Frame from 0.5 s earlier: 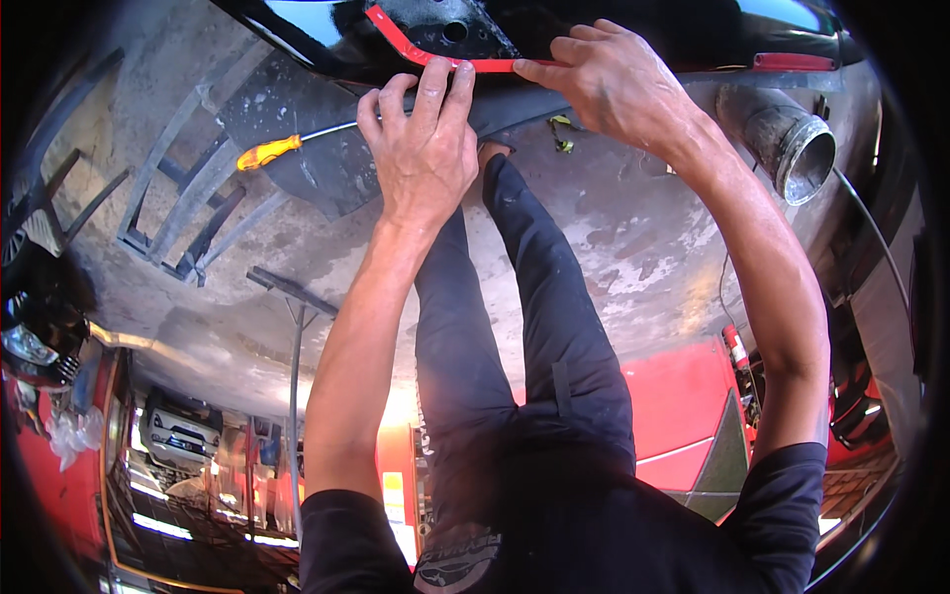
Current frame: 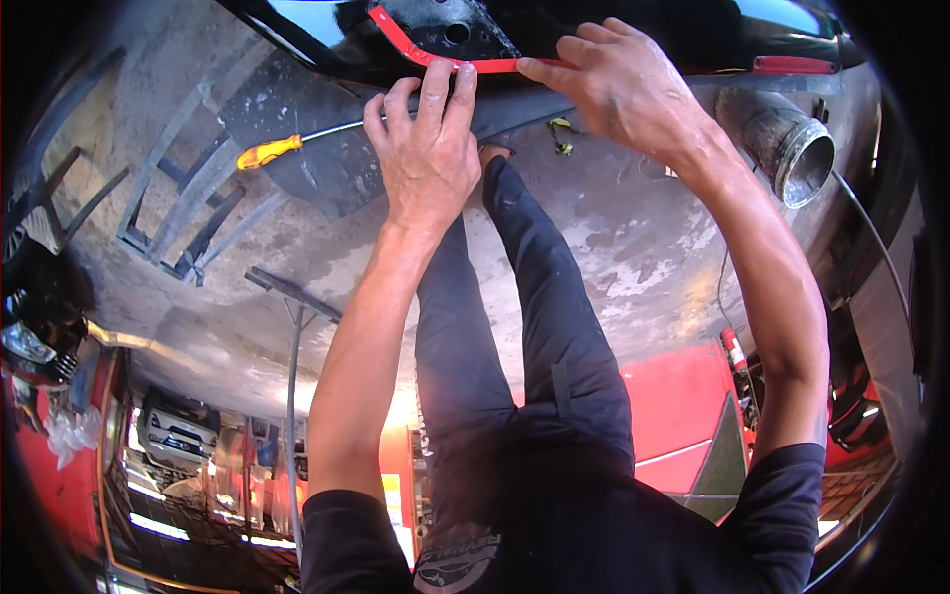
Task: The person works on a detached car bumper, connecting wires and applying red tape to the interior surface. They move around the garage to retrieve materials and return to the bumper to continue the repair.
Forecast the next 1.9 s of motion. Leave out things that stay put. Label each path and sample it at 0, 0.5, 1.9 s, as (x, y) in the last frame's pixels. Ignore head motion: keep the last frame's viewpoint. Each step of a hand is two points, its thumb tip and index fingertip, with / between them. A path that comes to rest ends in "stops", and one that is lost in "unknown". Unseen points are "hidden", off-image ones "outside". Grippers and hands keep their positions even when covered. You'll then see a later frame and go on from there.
left hand: (451, 125)/(472, 76) (456, 123)/(477, 74) (499, 135)/(519, 73)
right hand: (571, 81)/(524, 59) (570, 82)/(527, 61) (568, 71)/(555, 51)

